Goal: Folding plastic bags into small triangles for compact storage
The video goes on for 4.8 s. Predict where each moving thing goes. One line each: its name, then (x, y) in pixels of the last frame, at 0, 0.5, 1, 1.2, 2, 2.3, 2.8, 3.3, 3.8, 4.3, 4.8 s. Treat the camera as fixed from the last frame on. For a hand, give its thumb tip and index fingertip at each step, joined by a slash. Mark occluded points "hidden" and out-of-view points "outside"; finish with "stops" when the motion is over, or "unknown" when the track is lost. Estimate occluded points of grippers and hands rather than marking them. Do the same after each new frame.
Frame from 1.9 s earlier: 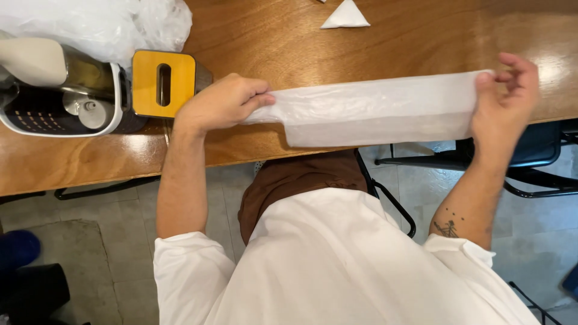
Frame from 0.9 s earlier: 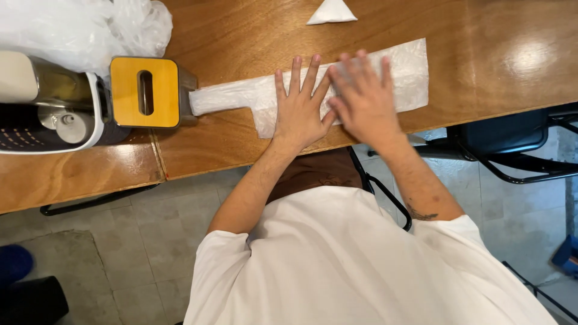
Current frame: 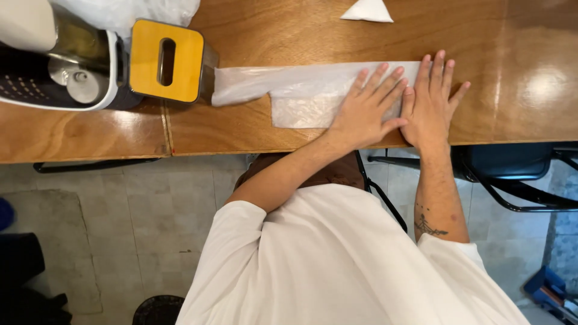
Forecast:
white plastic bag: (339, 92) (339, 93) (329, 94) (325, 92) (318, 98) (329, 98) (336, 93) (340, 92) (337, 94) (330, 92) (331, 83)
tissue box with yellow lid: (169, 62) (169, 62) (160, 62) (159, 74) (192, 76) (195, 72) stops
left hand: (406, 120)/(407, 78) (306, 91)/(301, 47) (211, 81)/(160, 72) (208, 90)/(170, 91) (240, 87)/(194, 90) (318, 103)/(317, 78) (322, 100)/(323, 78) (329, 110)/(328, 71) (301, 100)/(289, 60) (276, 137)/(279, 108) (270, 103)/(274, 102)
right hand: (410, 86)/(430, 55) (391, 88)/(400, 42) (311, 97)/(308, 63) (311, 95)/(310, 61) (303, 92)/(302, 59) (349, 70)/(341, 54) (434, 80)/(431, 57) (367, 92)/(382, 54) (389, 84)/(408, 48) (414, 124)/(401, 105) (420, 95)/(415, 83)

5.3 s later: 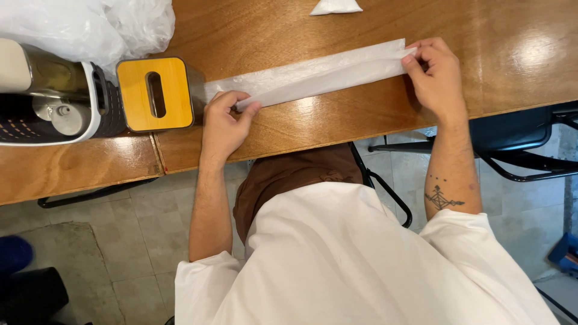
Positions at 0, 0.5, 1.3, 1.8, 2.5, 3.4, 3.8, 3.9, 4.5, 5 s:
left hand: (257, 103)/(249, 99) (246, 83)/(234, 73) (330, 90)/(333, 55) (311, 81)/(299, 46) (386, 79)/(395, 66) (384, 66)/(406, 46) (396, 54)/(403, 32) (392, 54)/(404, 34) (383, 69)/(380, 62) (376, 68)/(382, 54)
right hand: (406, 57)/(409, 65) (399, 47)/(406, 63) (327, 93)/(325, 62) (385, 60)/(386, 29) (398, 59)/(395, 25) (411, 53)/(404, 46) (404, 41)/(404, 46) (405, 40)/(405, 45) (399, 42)/(406, 43) (393, 37)/(405, 33)

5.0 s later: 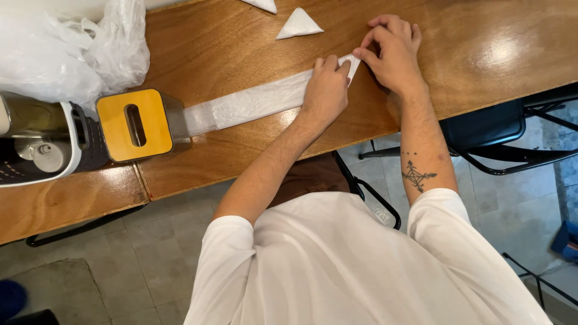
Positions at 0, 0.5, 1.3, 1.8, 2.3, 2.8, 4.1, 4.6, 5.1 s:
white plastic bag: (274, 96) (273, 98) (273, 98) (273, 98) (272, 98) (263, 101) (257, 105) (256, 106) (248, 108)
left hand: (345, 80)/(348, 67) (342, 78)/(345, 58) (341, 65)/(343, 53) (344, 65)/(347, 60) (336, 62)/(345, 62) (320, 49)/(326, 52) (309, 77)/(316, 82) (311, 93)/(313, 86) (302, 86)/(314, 85)
right hand: (355, 51)/(366, 46) (353, 69)/(366, 48) (358, 56)/(367, 49) (355, 56)/(367, 44) (345, 85)/(351, 67) (340, 91)/(332, 82) (339, 98)/(328, 94) (312, 104)/(331, 90) (316, 107)/(314, 99)

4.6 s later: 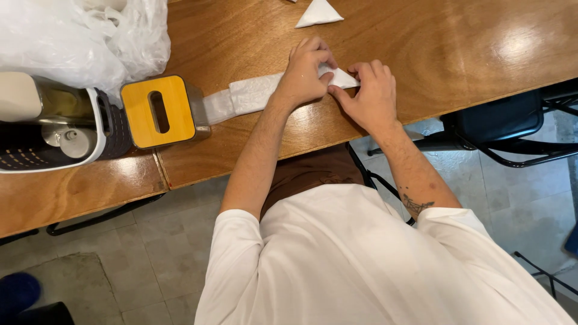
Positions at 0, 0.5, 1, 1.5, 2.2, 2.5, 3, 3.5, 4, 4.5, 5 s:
white plastic bag: (275, 90) (268, 92) (261, 94) (265, 90) (263, 91) (262, 91) (258, 92) stops
left hand: (331, 77)/(334, 70) (322, 70)/(334, 68) (313, 58)/(326, 53) (297, 103)/(307, 96) (314, 85)/(309, 81) (306, 85)/(303, 64) (310, 82)/(301, 62) (294, 85)/(300, 60) (300, 84)/(303, 62) (288, 88)/(296, 66) (262, 64)/(274, 65)
right hand: (332, 88)/(353, 73) (338, 89)/(336, 81) (334, 95)/(321, 82) (332, 89)/(307, 65) (320, 67)/(318, 65) (315, 61)/(317, 61) (311, 50)/(322, 49) (314, 47)/(323, 47) (310, 66)/(323, 53) (293, 84)/(298, 43) (284, 92)/(277, 77)

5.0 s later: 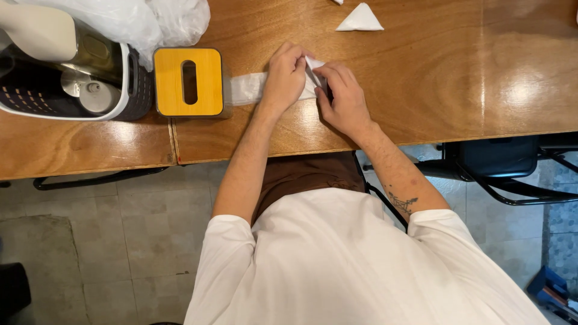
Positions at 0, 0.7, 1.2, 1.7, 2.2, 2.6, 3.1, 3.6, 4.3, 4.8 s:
white plastic bag: (289, 83) (289, 86) (288, 87) (282, 82) (270, 83) (263, 86) (264, 88) (254, 92) (282, 100) (281, 100)
left hand: (302, 57)/(313, 60) (307, 78)/(310, 61) (297, 77)/(306, 78) (298, 97)/(297, 86) (299, 101)/(291, 94) (278, 105)/(273, 95) (283, 108)/(274, 100) (262, 99)/(259, 91) (283, 119)/(280, 115) (279, 117)/(284, 105)
right hand: (319, 87)/(317, 71) (312, 91)/(324, 79) (316, 101)/(301, 92) (315, 100)/(312, 79) (294, 96)/(283, 81) (282, 107)/(270, 87) (291, 92)/(274, 86) (275, 91)/(267, 87) (293, 120)/(303, 115) (284, 96)/(281, 74)

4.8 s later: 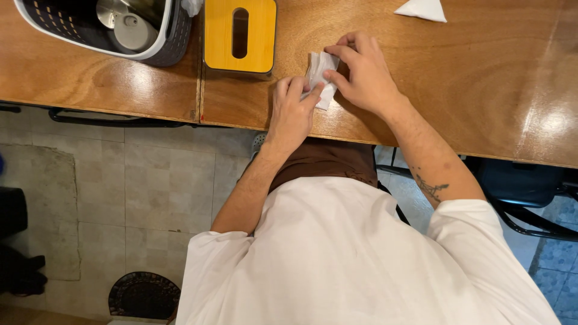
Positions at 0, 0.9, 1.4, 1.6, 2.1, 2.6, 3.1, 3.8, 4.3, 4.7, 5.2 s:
white plastic bag: (322, 79) (334, 87) (340, 88) (341, 86) (365, 94) (381, 113) (421, 113) (455, 110) (474, 134) (475, 137) (453, 134)
left hand: (316, 97)/(324, 85) (328, 86)/(328, 74) (343, 79)/(346, 65) (340, 76)/(342, 67) (357, 102)/(361, 95) (381, 103)/(383, 101) (425, 102)/(425, 100) (456, 130)/(504, 98) (457, 140)/(459, 103) (460, 142)/(463, 99) (413, 140)/(458, 99)
right hand: (326, 75)/(329, 51) (330, 94)/(334, 97) (345, 85)/(347, 89) (346, 81)/(349, 86) (373, 109)/(368, 112) (383, 119)/(381, 110) (419, 113)/(421, 105) (450, 107)/(474, 104) (493, 172)/(506, 151) (512, 170)/(486, 149) (475, 167)/(475, 146)

